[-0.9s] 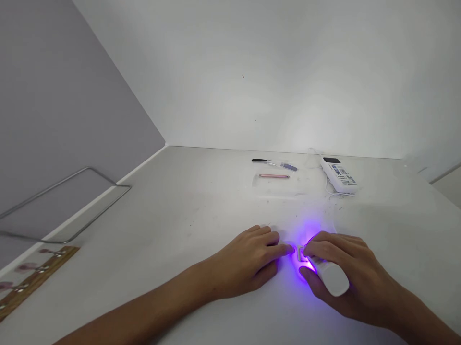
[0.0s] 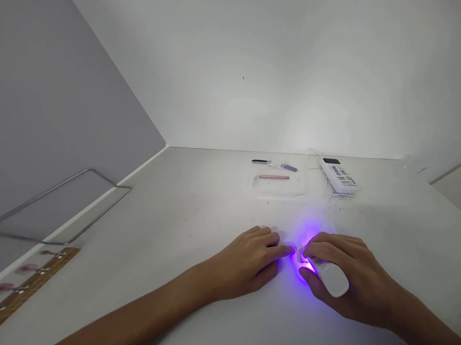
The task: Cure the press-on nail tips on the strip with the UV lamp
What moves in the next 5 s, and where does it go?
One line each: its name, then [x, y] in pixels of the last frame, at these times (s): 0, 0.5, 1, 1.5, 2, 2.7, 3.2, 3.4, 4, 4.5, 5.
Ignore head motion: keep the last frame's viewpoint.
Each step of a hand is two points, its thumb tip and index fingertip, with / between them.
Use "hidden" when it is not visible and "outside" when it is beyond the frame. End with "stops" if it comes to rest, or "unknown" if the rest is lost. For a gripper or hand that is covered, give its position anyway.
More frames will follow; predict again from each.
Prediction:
white handheld UV lamp: [328, 274] [328, 275] [330, 276] [339, 261] stops
left hand: [277, 259]/[295, 257] [276, 258]/[295, 256] [276, 259]/[294, 257] [275, 261]/[290, 259] [273, 261]/[288, 260] [271, 262]/[289, 258] [271, 262]/[287, 258] [270, 262]/[285, 261] stops
right hand: [310, 263]/[306, 267] [308, 263]/[306, 269] [310, 264]/[304, 268] [314, 254]/[312, 259] [315, 251]/[313, 253] [315, 253]/[314, 253] [315, 253]/[314, 256] [315, 253]/[315, 255] [315, 252]/[314, 257] [314, 252]/[316, 256] [312, 251]/[316, 260]

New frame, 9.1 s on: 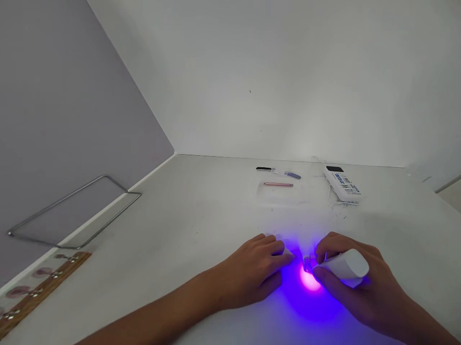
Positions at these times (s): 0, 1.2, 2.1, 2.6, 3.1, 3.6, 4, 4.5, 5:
right hand: [317, 265]/[321, 271] [321, 255]/[325, 264] [320, 262]/[321, 264] [320, 261]/[320, 264] [319, 266]/[319, 270] [321, 266]/[321, 271] [320, 267]/[320, 270] [320, 265]/[322, 271] [319, 263]/[321, 270]

